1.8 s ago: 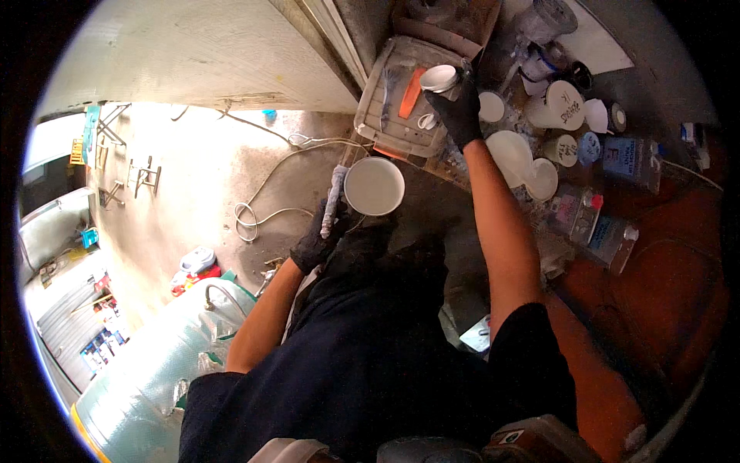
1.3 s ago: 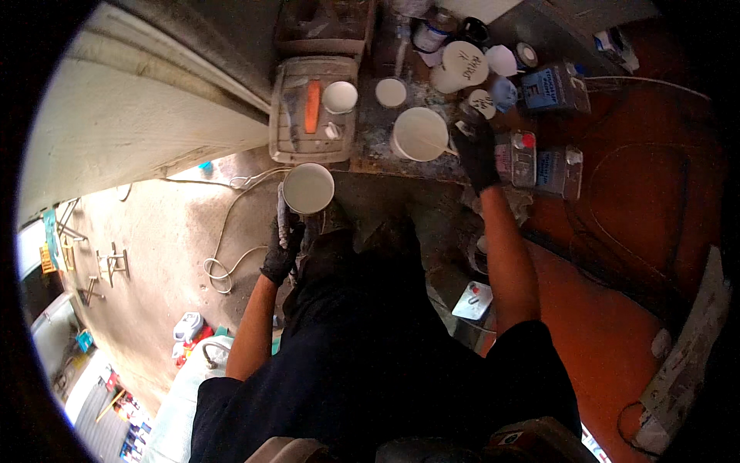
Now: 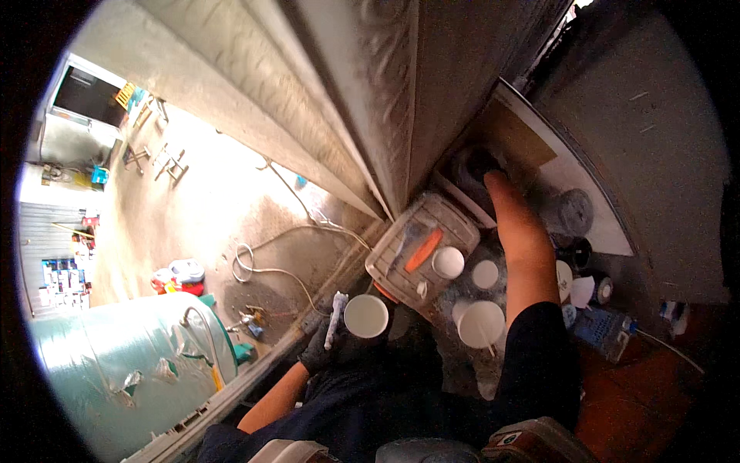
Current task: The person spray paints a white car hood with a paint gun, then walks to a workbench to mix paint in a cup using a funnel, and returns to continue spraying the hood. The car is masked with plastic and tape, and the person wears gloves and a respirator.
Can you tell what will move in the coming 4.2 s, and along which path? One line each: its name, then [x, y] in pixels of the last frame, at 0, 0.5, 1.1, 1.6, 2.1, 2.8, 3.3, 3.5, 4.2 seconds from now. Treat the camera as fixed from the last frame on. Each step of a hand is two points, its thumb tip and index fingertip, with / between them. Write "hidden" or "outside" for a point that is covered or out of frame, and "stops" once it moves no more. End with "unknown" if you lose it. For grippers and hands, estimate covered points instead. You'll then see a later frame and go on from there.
paint spray gun with white cup: [346, 313] [320, 294] [346, 304] [365, 279] [387, 265] [389, 309] [355, 307] [356, 306] [374, 281]
pale pink paper strainer funnel: hidden hidden hidden [505, 145] [428, 268] [470, 352] [392, 289] [395, 298] [395, 316]
paint stirring stick: [487, 343] hidden hidden hidden hidden hidden [490, 281] [481, 264] [488, 271]
left hand: [346, 329]/[342, 307] [323, 324]/[319, 304] [345, 323]/[344, 304] [360, 299]/[359, 274] [390, 284]/[392, 263] [401, 319]/[402, 295] [369, 307]/[371, 292] [368, 305]/[369, 288] [366, 314]/[370, 295]
right hand: [471, 157]/[471, 149] [467, 158]/[471, 151] [477, 165]/[483, 158] [504, 153]/[507, 151] [437, 306]/[435, 277] [471, 381]/[488, 363] [492, 284]/[501, 279] [479, 266]/[484, 262] [491, 272]/[495, 274]

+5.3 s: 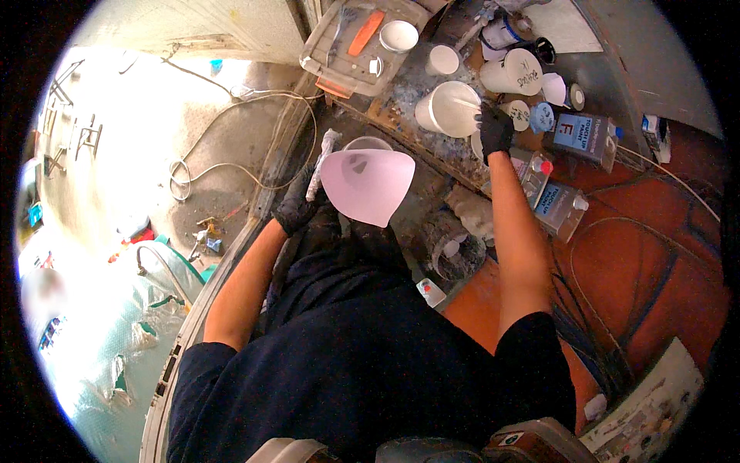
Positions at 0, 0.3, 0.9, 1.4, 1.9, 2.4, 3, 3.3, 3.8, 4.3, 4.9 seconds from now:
paint spray gun with white cup: [328, 147] [330, 148] [331, 145] [329, 142] [309, 178] [324, 146] [363, 112] [375, 110] stops
pale pink paper strainer funnel: [367, 183] [367, 183] [366, 181] [363, 175] [354, 161] [367, 126] [415, 105] [433, 97] stops
white paint mixing bucket: [451, 109] [451, 109] [451, 109] [451, 107] [456, 120] [481, 127] [522, 132] [516, 125] [518, 119] [524, 115] [535, 119]
paint stirring stick: [467, 103] [463, 128] [461, 128] [462, 123] [469, 132] [498, 138] [552, 132] [548, 126] [551, 117] [558, 113] [570, 114]
left hand: [333, 191]/[330, 166] [334, 192]/[330, 165] [335, 191]/[330, 164] [333, 190]/[326, 160] [326, 183]/[318, 156] [343, 157]/[340, 142] [368, 142]/[363, 123] [376, 141]/[372, 129] stops
right hand: [481, 107]/[481, 114] [468, 127]/[472, 133] [465, 134]/[464, 137] [460, 126]/[458, 126] [472, 143]/[471, 143] [506, 150]/[508, 146] [566, 132]/[573, 120] [562, 122]/[578, 97] [563, 110]/[583, 81] [573, 109]/[592, 79] [587, 112]/[607, 76]

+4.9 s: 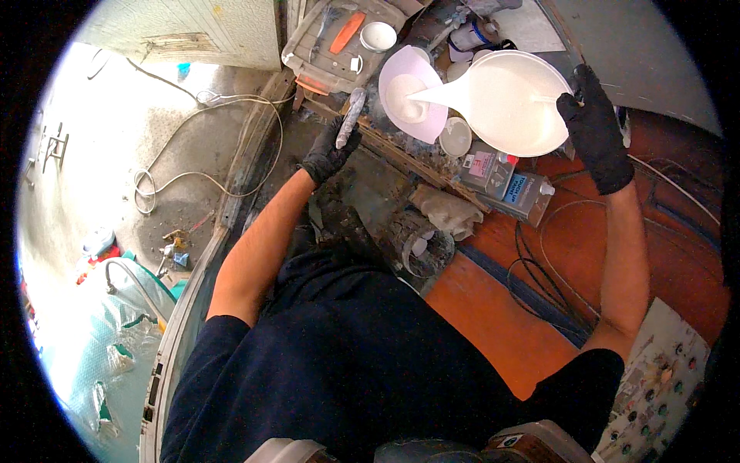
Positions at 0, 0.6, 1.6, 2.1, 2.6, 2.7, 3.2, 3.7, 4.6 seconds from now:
paint spray gun with white cup: [355, 105] [355, 103] [354, 106] [361, 112] [327, 136] [313, 143] [280, 187] [285, 177] [317, 160]
pale pink paper strainer funnel: [412, 94] [410, 95] [408, 103] [413, 110] [375, 102] [357, 102] [313, 122] [318, 115] [373, 128]
white paint mixing bucket: [517, 103] [526, 103] [531, 119] [523, 140] [515, 125] [500, 118] [447, 102] [442, 107] [442, 107]
paint stirring stick: [546, 98] [555, 96] [559, 112] [543, 138] [528, 134] [509, 127] [453, 114] stops
left hand: [357, 137]/[353, 124] [357, 138]/[353, 120] [345, 131]/[347, 124] [356, 135]/[359, 128] [345, 148]/[343, 126] [334, 152]/[332, 137] [300, 175]/[293, 166] [304, 168]/[301, 158] [336, 170]/[331, 146]
right hand: [561, 95]/[577, 65] [572, 92]/[587, 62] [572, 102]/[587, 69] [553, 132]/[562, 108] [526, 130]/[530, 116] [506, 123]/[505, 116] [445, 112]/[450, 114] [456, 119]/[451, 121] [454, 119]/[448, 102]

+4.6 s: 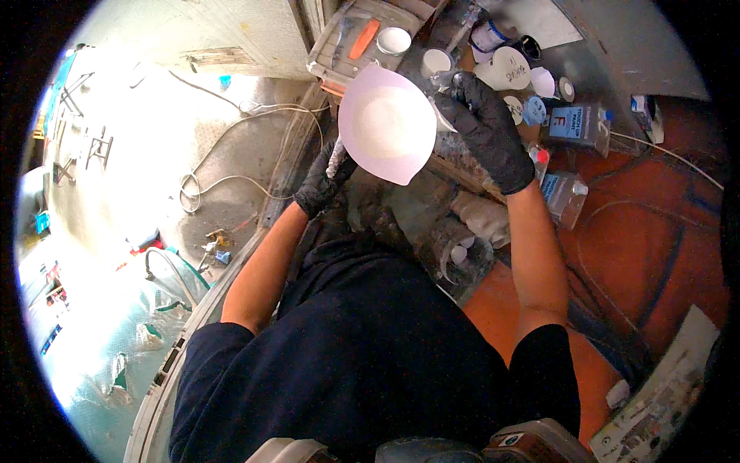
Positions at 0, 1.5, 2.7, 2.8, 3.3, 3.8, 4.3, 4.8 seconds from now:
paint spray gun with white cup: [338, 152] [312, 182] [316, 179] [317, 177] [335, 150] [357, 124] [338, 147] [327, 156]
pale pink paper strainer funnel: [387, 123] [364, 138] [367, 141] [367, 141] [381, 128] [409, 68] [382, 110] [369, 123]
left hand: [354, 161]/[351, 140] [321, 169]/[322, 150] [330, 171]/[328, 151] [330, 174]/[329, 154] [347, 163]/[343, 141] [354, 155]/[350, 138] [357, 153]/[353, 135] [344, 158]/[341, 140]
right hand: [443, 102]/[438, 88] [406, 125]/[410, 133] [411, 126]/[416, 137] [411, 125]/[416, 137] [427, 114]/[424, 111] [469, 92]/[462, 87] [437, 106]/[430, 97] [465, 150]/[466, 146]

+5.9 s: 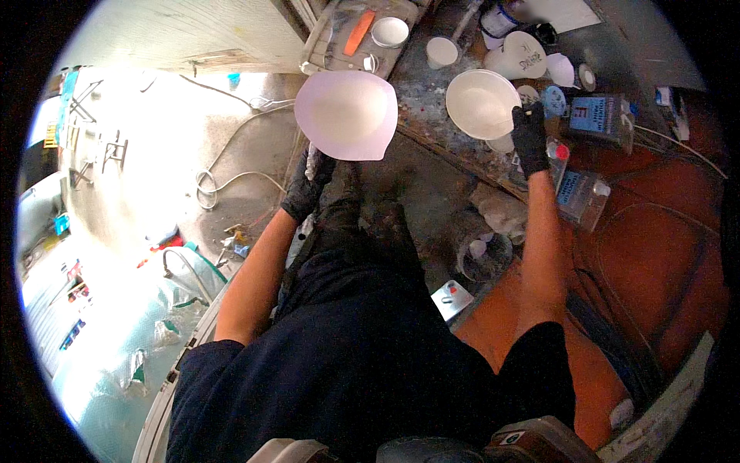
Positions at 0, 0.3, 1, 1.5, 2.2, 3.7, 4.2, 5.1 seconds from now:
paint spray gun with white cup: [313, 159] [334, 132] [361, 115] [363, 116] [359, 131] [351, 145] [349, 137] [364, 121]
pale pink paper strainer funnel: [346, 115] [377, 103] [411, 96] [412, 98] [404, 101] [402, 114] [385, 122] [449, 48]
white paint mixing bucket: [483, 105] [495, 109] [431, 94] [469, 93] [522, 107] [453, 119] stops
paint stirring stick: [503, 116] [521, 106] hidden hidden [553, 130] hidden hidden [461, 133]
left hand: [331, 158]/[326, 142] [346, 148]/[343, 139] [361, 138]/[364, 131] [367, 145]/[368, 132] [371, 150]/[369, 141] [367, 159]/[369, 144] [358, 162]/[358, 143] [359, 157]/[357, 142]
right hand: [515, 108]/[520, 110] [550, 95]/[561, 70] [519, 59]/[531, 18] [546, 82]/[540, 31] [569, 117]/[568, 102] [466, 103]/[465, 78] [428, 94]/[429, 99] [524, 84]/[511, 58]

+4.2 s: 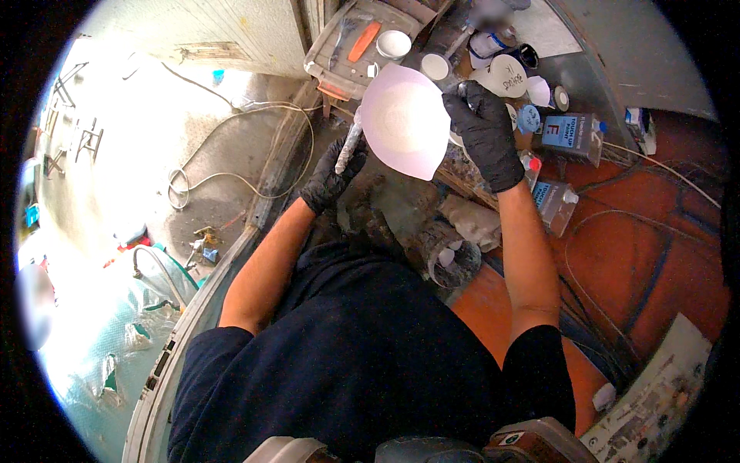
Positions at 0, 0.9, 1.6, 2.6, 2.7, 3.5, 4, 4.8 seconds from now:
paint spray gun with white cup: [354, 134] [368, 121] [367, 120] [368, 120] [368, 122] [364, 121] [362, 118] [355, 119]
pale pink paper strainer funnel: [405, 120] [479, 64] [557, 78] [585, 83] [587, 86] [628, 106] [646, 112] [423, 93]
left hand: [361, 159]/[361, 141] [360, 154]/[359, 141] [359, 156]/[357, 141] [359, 155]/[358, 142] [358, 157]/[356, 145] [354, 157]/[351, 145] [351, 151]/[349, 140] [337, 143]/[341, 130]
right hand: [447, 100]/[446, 104] [535, 100]/[527, 79] [607, 103]/[612, 73] [646, 154]/[654, 113] [649, 156]/[657, 115] [672, 169]/[677, 130] [673, 164]/[681, 133] [483, 109]/[479, 101]

